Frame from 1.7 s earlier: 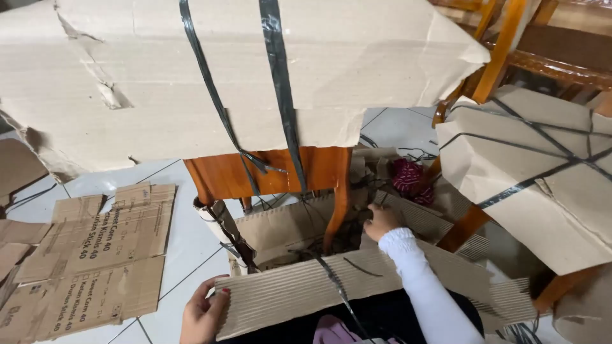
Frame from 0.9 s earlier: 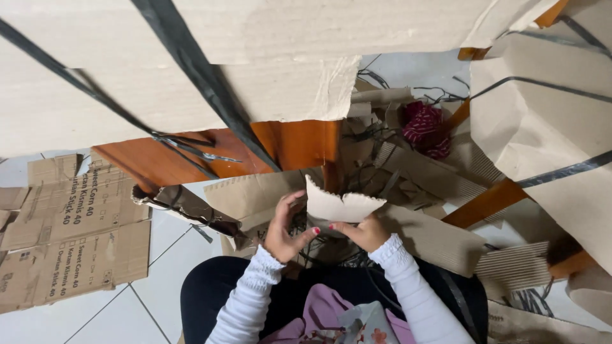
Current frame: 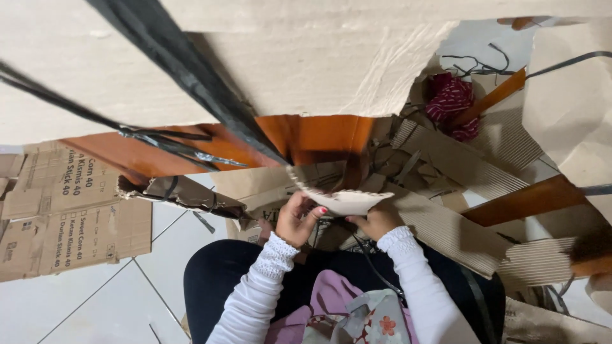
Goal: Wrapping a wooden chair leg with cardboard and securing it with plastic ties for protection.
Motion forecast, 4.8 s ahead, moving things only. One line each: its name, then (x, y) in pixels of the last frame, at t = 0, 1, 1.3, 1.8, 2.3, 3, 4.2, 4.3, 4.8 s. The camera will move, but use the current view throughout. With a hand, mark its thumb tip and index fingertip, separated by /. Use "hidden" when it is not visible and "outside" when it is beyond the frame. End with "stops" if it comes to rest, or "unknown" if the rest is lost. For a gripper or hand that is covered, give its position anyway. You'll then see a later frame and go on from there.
corrugated cardboard strip: (342, 201) (386, 171) (397, 173) (339, 188) (341, 186) (334, 189) stops
thin black plastic tie: hidden hidden hidden hidden hidden hidden (367, 221) (356, 222) (343, 228)
left hand: (325, 207)/(320, 193) (334, 254)/(340, 235) (334, 249)/(338, 227) (314, 235)/(302, 226) (335, 214)/(312, 192) (333, 213)/(294, 179) (369, 228)/(374, 236) (351, 223)/(360, 234) (359, 233)/(367, 240)
right hand: (338, 214)/(366, 217) (344, 207)/(356, 199) (352, 210)/(363, 197) (337, 215)/(343, 215) (371, 211)/(375, 206) (370, 202)/(372, 197) (394, 254)/(389, 252) (405, 237)/(398, 234) (374, 262)/(367, 257)

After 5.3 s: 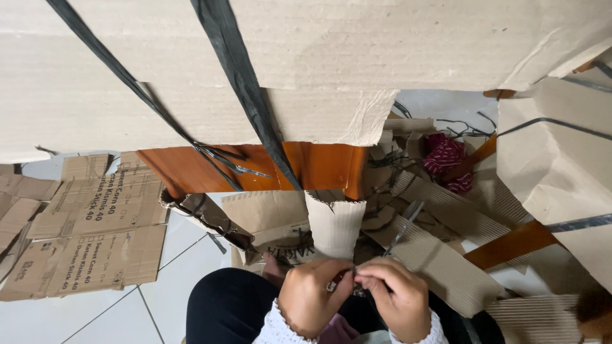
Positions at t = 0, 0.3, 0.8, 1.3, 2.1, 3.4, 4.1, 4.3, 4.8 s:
thin black plastic tie: (356, 273) (358, 264) (358, 262) (359, 261) (363, 264) (372, 260) stops
left hand: (351, 273)/(352, 265) (356, 267)/(352, 259) (351, 265)/(354, 255) (360, 268)/(358, 260) (361, 270)/(357, 290) (382, 269)/(374, 261) (374, 265)/(374, 259) stops
right hand: (362, 274)/(360, 272) (362, 264)/(364, 260) (364, 263)/(361, 264) (365, 266)/(358, 266) (379, 244)/(371, 248) (381, 262)/(377, 257) (379, 263)/(382, 266) (377, 266)/(381, 267) (373, 274)/(379, 266)

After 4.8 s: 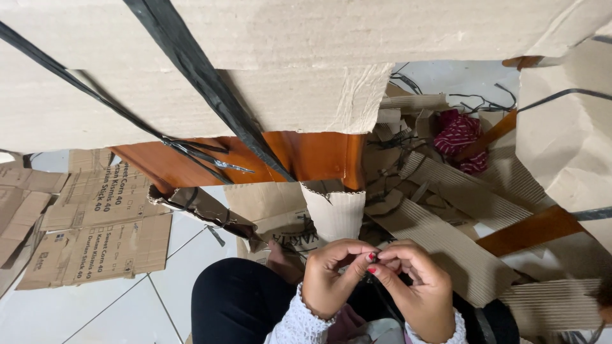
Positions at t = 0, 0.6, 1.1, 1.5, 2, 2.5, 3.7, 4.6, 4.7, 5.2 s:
thin black plastic tie: (375, 257) (376, 256) (375, 256) (377, 254) (376, 256) (373, 255) (358, 257) (374, 274) (373, 287) (368, 268)
left hand: (373, 256)/(376, 252) (372, 256)/(374, 250) (371, 254)/(371, 252) (370, 252)/(371, 250) (370, 249)/(373, 250) (367, 249)/(369, 253) (330, 262)/(320, 260) (359, 307)/(371, 293) (362, 308)/(364, 310) (349, 255)/(353, 268)
right hand: (374, 268)/(381, 259) (377, 264)/(382, 253) (384, 255)/(378, 252) (385, 255)/(380, 251) (385, 257)/(378, 251) (381, 254)/(377, 254) (381, 226)/(379, 227) (392, 242)/(373, 253) (388, 248)/(401, 272) (384, 279)/(381, 281)

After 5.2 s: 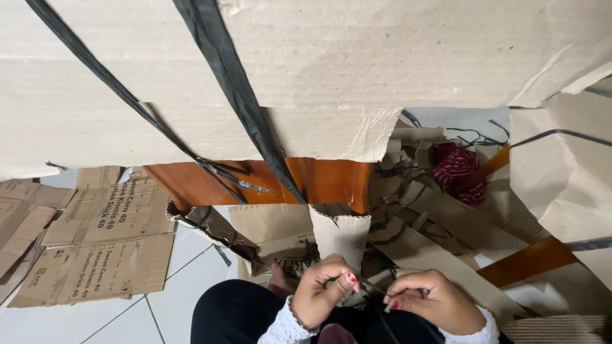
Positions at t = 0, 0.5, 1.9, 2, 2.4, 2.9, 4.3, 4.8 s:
corrugated cardboard strip: (339, 236) (349, 236) (358, 235) (358, 234) (360, 232) (359, 237) (347, 249) (349, 241)
thin black plastic tie: (373, 289) (445, 236) (386, 225) (385, 224) (350, 224) (355, 235) stops
left hand: (356, 275)/(359, 288) (362, 253)/(320, 231) (350, 211)/(352, 207) (350, 212)/(351, 193) (337, 217)/(343, 207) (348, 233)/(348, 225) (339, 236)/(349, 241) (356, 246)/(353, 244)
right hand: (388, 301)/(385, 303) (453, 266)/(441, 268) (381, 211)/(391, 227) (381, 212)/(391, 224) (382, 207)/(387, 222) (379, 218)/(375, 222) (345, 223)/(361, 223) (353, 228)/(364, 223)

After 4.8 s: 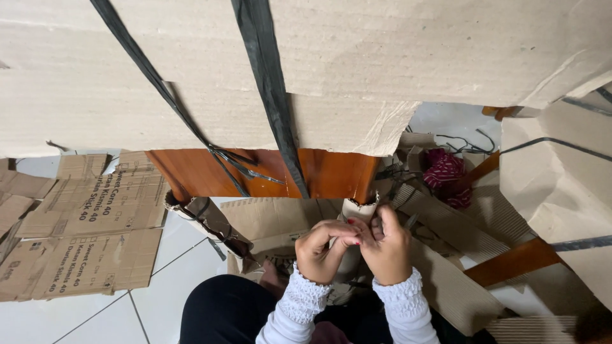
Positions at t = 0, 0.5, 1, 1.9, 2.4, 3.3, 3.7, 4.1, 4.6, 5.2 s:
thin black plastic tie: (354, 229) (377, 230) (359, 229) (349, 220) (349, 226) (346, 224) (351, 230) (352, 233) (349, 230) (349, 239)
left hand: (358, 237)/(355, 235) (364, 226)/(371, 220) (364, 232)/(369, 233) (354, 226)/(343, 202) (347, 229)/(349, 219) (322, 236)/(301, 222) (351, 236)/(350, 231) (336, 231)/(347, 228) (348, 237)/(352, 236) (343, 246)/(350, 246)
right hand: (353, 222)/(364, 216) (371, 242)/(370, 244) (375, 254)/(363, 239) (365, 226)/(363, 220) (362, 227)/(358, 226) (360, 231)/(354, 229) (360, 234)/(355, 229) (363, 235)/(357, 231) (363, 234)/(356, 229) (366, 234)/(364, 235)

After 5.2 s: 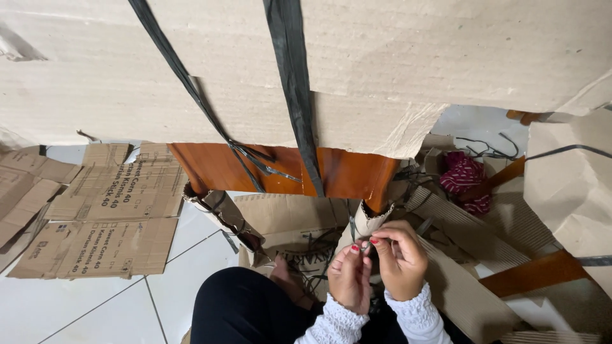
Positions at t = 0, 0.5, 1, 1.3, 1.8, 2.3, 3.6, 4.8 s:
thin black plastic tie: (361, 239) (354, 229) (356, 231) (354, 237) (374, 223) (381, 223) (375, 227) (373, 223)
left hand: (354, 245)/(361, 246) (354, 234)/(345, 233) (355, 241)/(354, 240) (352, 254)/(354, 250) (347, 245)/(344, 245) (343, 227)/(338, 222) (341, 215)/(339, 217) (330, 214)/(317, 216)
right hand: (378, 235)/(376, 236) (364, 241)/(362, 232) (365, 239)/(363, 232) (368, 241)/(365, 234) (415, 209)/(422, 204) (426, 230)/(431, 234) (385, 236)/(386, 233) (414, 217)/(413, 214)

